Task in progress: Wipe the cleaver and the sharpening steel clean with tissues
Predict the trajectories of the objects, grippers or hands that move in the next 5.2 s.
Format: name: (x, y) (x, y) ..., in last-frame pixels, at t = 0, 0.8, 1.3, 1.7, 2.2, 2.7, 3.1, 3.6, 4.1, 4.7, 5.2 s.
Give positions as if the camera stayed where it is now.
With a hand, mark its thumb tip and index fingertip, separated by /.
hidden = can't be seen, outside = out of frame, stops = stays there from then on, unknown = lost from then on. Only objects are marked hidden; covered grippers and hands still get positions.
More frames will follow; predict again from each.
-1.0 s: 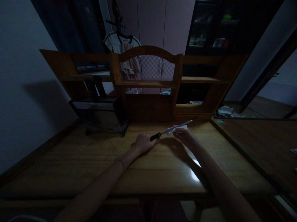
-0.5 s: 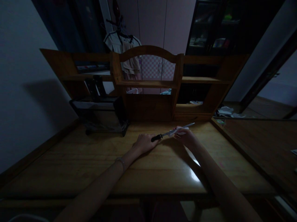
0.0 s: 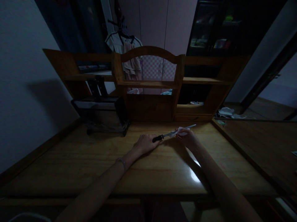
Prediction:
white tissue: (181, 132) (182, 133) (182, 133) (182, 133) (182, 133) (182, 133) (183, 133) (185, 131) (189, 129) (193, 129) (192, 130)

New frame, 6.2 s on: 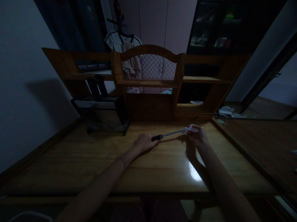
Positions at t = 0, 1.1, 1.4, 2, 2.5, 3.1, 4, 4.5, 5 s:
sharpening steel with black handle: (173, 133) (173, 134) (173, 133) (173, 132) (173, 132) (170, 124) (173, 127) stops
white tissue: (191, 129) (192, 130) (191, 130) (192, 128) (194, 128) (177, 129) (182, 126) (190, 124) (180, 127)
right hand: (192, 126)/(192, 125) (193, 126)/(193, 125) (192, 126)/(193, 125) (194, 125)/(194, 124) (198, 126)/(196, 123) (179, 130)/(177, 126) (181, 127)/(179, 123) (190, 124)/(190, 119) (180, 128)/(177, 124)

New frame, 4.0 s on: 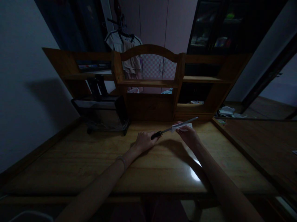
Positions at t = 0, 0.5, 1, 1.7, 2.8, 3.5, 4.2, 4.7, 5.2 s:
white tissue: (182, 126) (190, 124) (180, 127) (182, 127) (189, 127) (187, 126) (176, 130) (174, 128) (173, 129)
right hand: (181, 127)/(180, 123) (190, 124)/(191, 120) (180, 128)/(178, 125) (184, 128)/(183, 123) (194, 124)/(191, 120) (191, 124)/(187, 120) (177, 130)/(174, 127) (181, 124)/(178, 119) (176, 130)/(175, 127)

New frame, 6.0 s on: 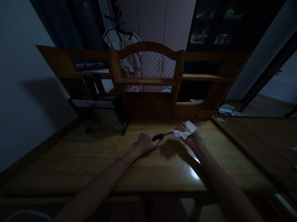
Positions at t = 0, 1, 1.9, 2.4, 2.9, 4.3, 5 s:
white tissue: (185, 131) (188, 134) (191, 133) stops
right hand: (186, 125)/(190, 127) (190, 127)/(191, 130) (193, 126)/(194, 131) stops

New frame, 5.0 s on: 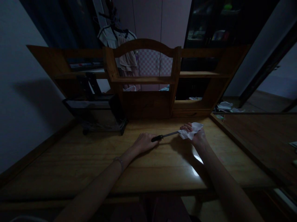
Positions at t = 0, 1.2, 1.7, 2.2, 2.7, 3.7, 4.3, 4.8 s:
white tissue: (191, 131) (197, 129) (196, 130) stops
right hand: (192, 123)/(194, 127) (199, 123)/(200, 126) (198, 123)/(199, 127) (198, 123)/(199, 126) stops

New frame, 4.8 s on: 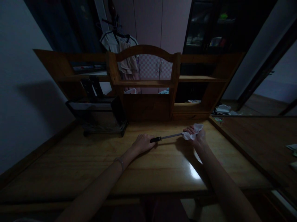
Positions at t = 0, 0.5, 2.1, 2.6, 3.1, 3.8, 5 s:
sharpening steel with black handle: (174, 136) (173, 136) (173, 136) (173, 136) (173, 136) (173, 136) (172, 129)

